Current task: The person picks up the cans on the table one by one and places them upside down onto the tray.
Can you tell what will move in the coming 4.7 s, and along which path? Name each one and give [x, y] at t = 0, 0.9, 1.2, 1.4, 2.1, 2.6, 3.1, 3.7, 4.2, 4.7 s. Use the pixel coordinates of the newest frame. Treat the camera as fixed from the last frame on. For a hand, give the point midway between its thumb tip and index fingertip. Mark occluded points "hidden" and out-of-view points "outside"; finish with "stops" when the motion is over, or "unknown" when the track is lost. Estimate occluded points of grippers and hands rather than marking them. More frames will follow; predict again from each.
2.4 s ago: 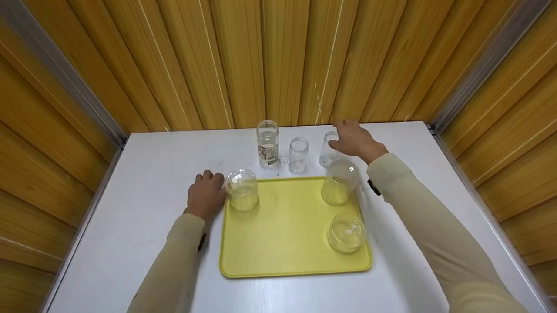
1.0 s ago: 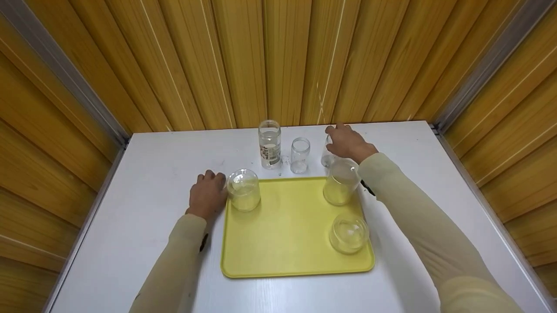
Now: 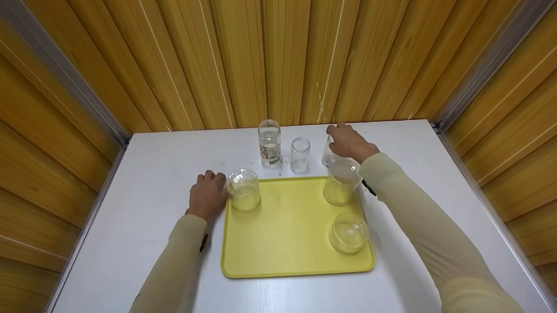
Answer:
tall slim clear glass jar: [332, 149] [331, 149] [331, 150] [331, 150] [335, 147] [339, 145] [340, 144] [341, 142] [340, 143] [336, 147]
right hand: [333, 142] [336, 139] [336, 139] [337, 138] [345, 136] [352, 136] [355, 135] [360, 134] [361, 136] [359, 140]

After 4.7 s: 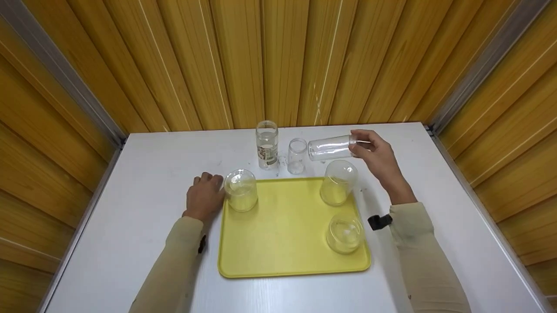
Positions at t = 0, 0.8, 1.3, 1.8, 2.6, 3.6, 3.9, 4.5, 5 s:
tall slim clear glass jar: [333, 148] [328, 155] [327, 158] [324, 162] [321, 165] stops
left hand: [230, 184] [229, 184] [229, 184] [229, 184] [227, 183] [224, 165] [225, 161] [234, 155] [247, 152]
right hand: [355, 141] [352, 149] [352, 153] [349, 157] [347, 161] stops

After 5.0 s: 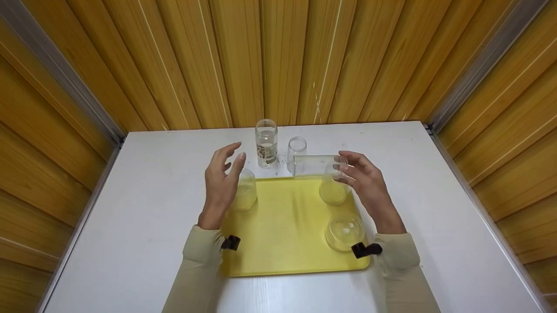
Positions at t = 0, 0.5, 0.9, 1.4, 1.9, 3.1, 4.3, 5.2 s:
tall slim clear glass jar: [319, 166] [318, 166] [317, 167] [315, 168] [315, 169] [313, 171] [312, 171] [308, 172]
left hand: [246, 151] [259, 153] [267, 156] [277, 158] [289, 162] [299, 169] [297, 170] [292, 170]

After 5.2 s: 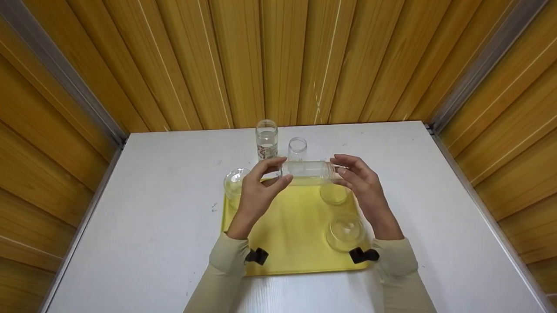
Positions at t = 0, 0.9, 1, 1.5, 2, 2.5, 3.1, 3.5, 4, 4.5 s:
tall slim clear glass jar: [308, 172] [292, 175] [290, 176] [281, 178] [276, 179] [272, 180] [267, 182] [265, 183] [264, 187] [262, 192]
left hand: [293, 170] [280, 172] [278, 172] [271, 174] [267, 175] [264, 177] [263, 179] [262, 179] [264, 181] [266, 186]
right hand: [342, 165] [353, 166] [354, 167] [360, 166] [368, 168] [371, 172] [373, 179] [371, 182] [368, 186] [364, 190]

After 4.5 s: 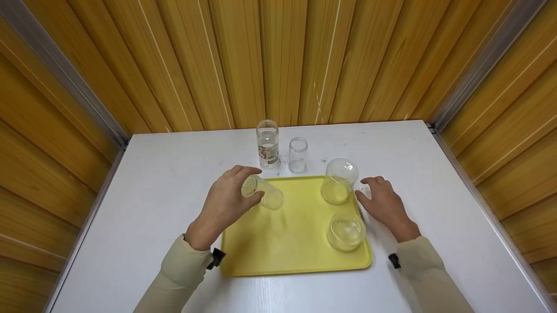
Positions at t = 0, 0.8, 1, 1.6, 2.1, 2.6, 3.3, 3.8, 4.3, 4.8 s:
tall slim clear glass jar: [263, 192] [257, 200] [254, 203] [248, 212] [245, 217] [243, 220] stops
left hand: [266, 186] [264, 194] [263, 196] [260, 204] [256, 210] [255, 212] stops
right hand: [365, 190] [362, 198] [361, 200] stops

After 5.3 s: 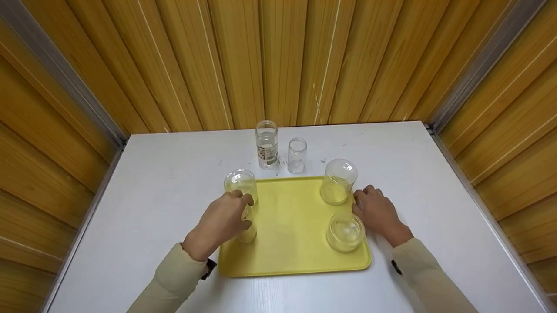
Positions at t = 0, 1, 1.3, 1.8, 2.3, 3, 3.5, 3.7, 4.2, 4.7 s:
left hand: [252, 216] [255, 218] [256, 218] [258, 215] [263, 210] [271, 193] [271, 185] [271, 182] [271, 172] [268, 161]

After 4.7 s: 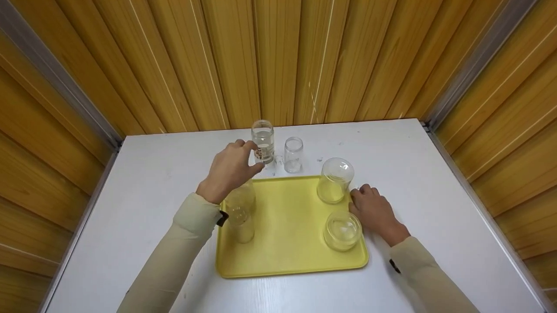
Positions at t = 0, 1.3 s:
left hand: [264, 161] [263, 134]

